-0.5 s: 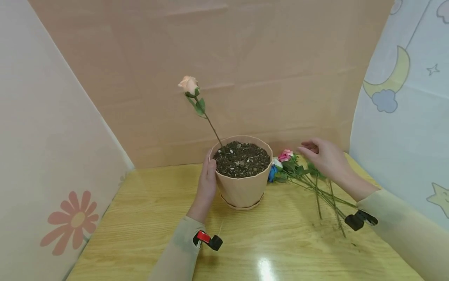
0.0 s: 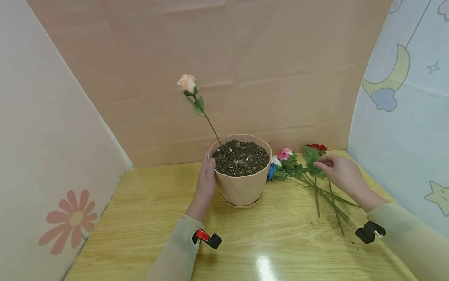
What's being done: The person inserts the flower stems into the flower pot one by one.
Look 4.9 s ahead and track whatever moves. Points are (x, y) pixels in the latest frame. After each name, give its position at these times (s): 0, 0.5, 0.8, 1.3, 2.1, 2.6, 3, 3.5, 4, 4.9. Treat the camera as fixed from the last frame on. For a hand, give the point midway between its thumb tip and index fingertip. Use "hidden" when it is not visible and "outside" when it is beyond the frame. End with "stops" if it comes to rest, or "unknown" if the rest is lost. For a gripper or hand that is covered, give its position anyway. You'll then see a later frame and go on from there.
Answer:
red flower with broad leaves: (314, 169) (314, 169) (314, 169) (317, 169) (318, 169) (322, 168) (314, 166) (308, 144) (299, 117) (261, 92)
right hand: (322, 164) (324, 176) (321, 180) (318, 183) (325, 184) (324, 180) (319, 168) (310, 148) (298, 131) (260, 113)

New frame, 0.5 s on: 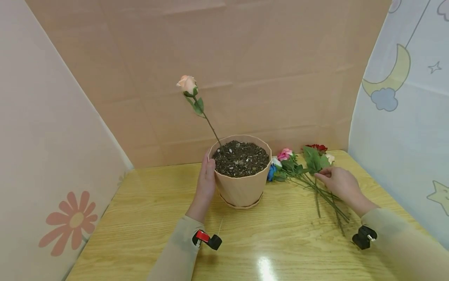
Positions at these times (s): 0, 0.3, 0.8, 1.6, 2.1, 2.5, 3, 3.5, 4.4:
red flower with broad leaves: (315, 169) (315, 169) (316, 171) (317, 172) (320, 172) (312, 172) (307, 149) (298, 120) (260, 94)
right hand: (324, 177) (321, 180) (319, 184) (325, 185) (324, 180) (320, 168) (310, 148) (298, 132) (260, 114)

